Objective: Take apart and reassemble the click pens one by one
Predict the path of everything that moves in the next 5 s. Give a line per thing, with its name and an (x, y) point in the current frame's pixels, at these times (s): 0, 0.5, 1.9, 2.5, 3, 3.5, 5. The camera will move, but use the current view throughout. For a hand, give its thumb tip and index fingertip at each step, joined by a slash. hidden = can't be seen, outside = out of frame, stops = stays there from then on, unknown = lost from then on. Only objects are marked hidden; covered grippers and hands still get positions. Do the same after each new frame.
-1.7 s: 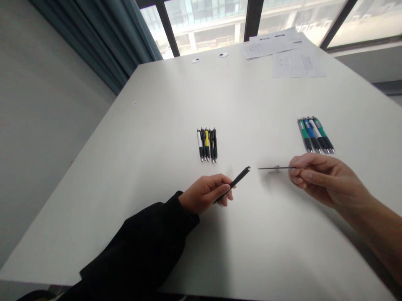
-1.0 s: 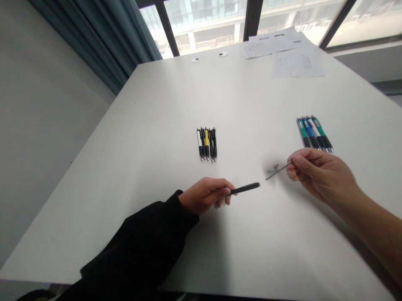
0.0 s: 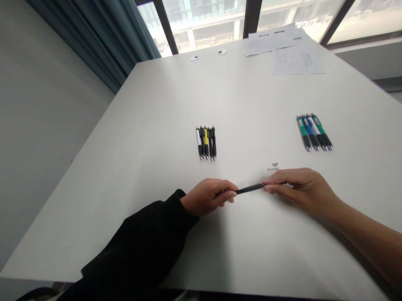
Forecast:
small pen spring: (272, 169) (272, 169) hidden hidden (268, 180) (265, 186) hidden
silver cone pen tip: (274, 165) (274, 165) (274, 165) (274, 165) (274, 165) (274, 165) (269, 177)
right hand: (264, 188)/(264, 189) (263, 191)/(273, 201) (273, 181)/(271, 183) (274, 181)/(271, 182) (274, 182)/(271, 185) (268, 189)/(265, 189) (271, 182)/(269, 180)

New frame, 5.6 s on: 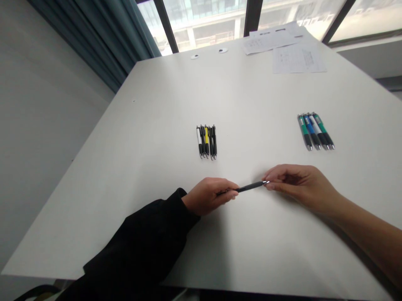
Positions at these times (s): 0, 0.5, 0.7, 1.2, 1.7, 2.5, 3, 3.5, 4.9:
black click pen: (242, 189) (242, 189) (242, 189) (242, 190) (243, 189) (242, 190) (239, 176) (263, 171) (253, 168)
left hand: (236, 195)/(240, 192) (236, 194)/(239, 193) (236, 195)/(239, 195) (238, 190)/(238, 196) (236, 191)/(237, 198) (238, 195)/(240, 192) (228, 165)/(218, 151) (271, 172)/(257, 142) (265, 169)/(242, 141)
right hand: (266, 186)/(266, 183) (264, 187)/(266, 185) (263, 184)/(266, 187) (268, 188)/(266, 187) (267, 190)/(265, 187) (261, 183)/(277, 200) (259, 189)/(265, 213) (263, 191)/(257, 196) (257, 193)/(267, 201)

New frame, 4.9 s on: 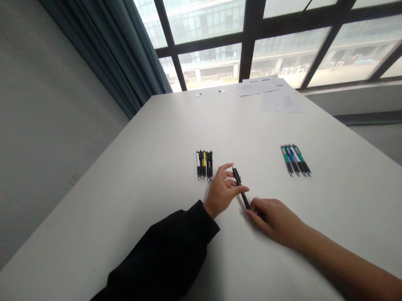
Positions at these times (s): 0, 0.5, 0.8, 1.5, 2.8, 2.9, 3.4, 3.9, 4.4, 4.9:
black click pen: (241, 189) (280, 160) (284, 159) stops
black click pen with white label: (211, 165) (211, 165) (211, 165) (214, 163) (213, 165) (216, 165) (239, 180) (241, 185) stops
left hand: (252, 190)/(234, 166) (244, 188)/(237, 172) (241, 189)/(240, 179) (214, 174)/(213, 173) (213, 173)/(212, 172) (215, 175)/(214, 173) (228, 183)/(232, 180) (223, 190)/(219, 186) (219, 185)/(221, 185) (219, 184)/(220, 192)
right hand: (246, 212)/(256, 220) (282, 173)/(287, 179) (285, 172)/(291, 179) (277, 176)/(288, 188) (268, 183)/(284, 193) (268, 183)/(284, 193) (265, 187)/(265, 177) (263, 188)/(265, 187) (264, 187)/(265, 189) (264, 186)/(267, 196)

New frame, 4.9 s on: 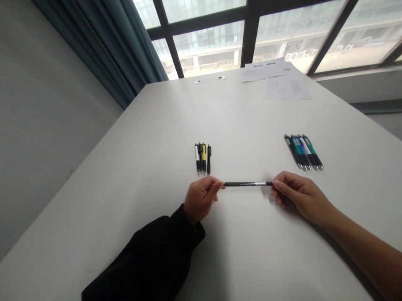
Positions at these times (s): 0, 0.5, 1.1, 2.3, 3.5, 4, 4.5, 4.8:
black click pen with white label: (248, 184) (248, 185) (248, 187) (243, 182) (238, 229) (234, 228) stops
silver cone pen tip: (223, 184) (223, 186) (223, 188) (217, 170) (261, 215) (258, 211) stops
left hand: (222, 181)/(223, 189) (222, 181)/(222, 195) (222, 181)/(217, 203) (237, 187)/(229, 209) (255, 224)/(245, 238) (253, 222)/(256, 233) stops
right hand: (273, 183)/(276, 193) (273, 182)/(277, 195) (272, 180)/(279, 200) (265, 192)/(268, 210) (258, 219)/(259, 231) (256, 211)/(258, 221) (258, 217)/(252, 206) (259, 217)/(253, 207)

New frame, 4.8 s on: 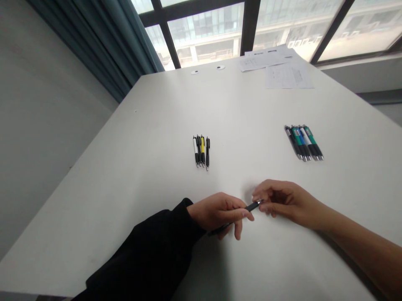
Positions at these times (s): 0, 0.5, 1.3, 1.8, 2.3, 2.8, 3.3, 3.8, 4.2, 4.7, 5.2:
black click pen with white label: (235, 218) (235, 219) (234, 217) (231, 218) (229, 217) hidden hidden hidden hidden hidden (228, 197)
silver cone pen tip: (260, 202) (259, 201) (260, 198) (260, 196) (264, 178) (263, 182) stops
small pen spring: hidden hidden hidden hidden (254, 201) (251, 203) (261, 198) (264, 177) stops
thin ink refill: hidden hidden hidden hidden (252, 202) (250, 203) (248, 198) (247, 197) (247, 197) (253, 200) (260, 185)
left hand: (254, 214)/(254, 223) (254, 213)/(253, 224) (252, 211)/(255, 219) (251, 212)/(253, 203) (253, 207)/(250, 205) (240, 206)/(246, 205) (242, 200)/(236, 202) (239, 199)/(236, 202) (239, 199)/(235, 202) (244, 203)/(239, 203) (235, 195)/(235, 190)
right hand: (260, 209)/(253, 199) (258, 201)/(252, 205) (259, 203)/(256, 201) (260, 200)/(256, 199) (271, 184)/(263, 182) (269, 188)/(261, 180) (265, 200)/(267, 204) (269, 179)/(268, 180) (273, 178)/(268, 178) (266, 200)/(262, 204) (278, 183)/(278, 187)

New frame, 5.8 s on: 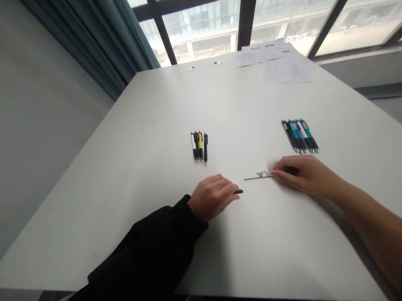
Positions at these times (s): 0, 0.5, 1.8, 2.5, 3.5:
black click pen with white label: (231, 193) (237, 194) (228, 209) stops
left hand: (240, 195)/(237, 192) (245, 200)/(239, 194) (210, 171)/(202, 181) (210, 171)/(203, 182) (238, 216)/(227, 207)
right hand: (272, 174)/(277, 178) (271, 174)/(280, 181) (274, 177)/(279, 180) (274, 178)/(278, 180) (275, 182)/(282, 184)

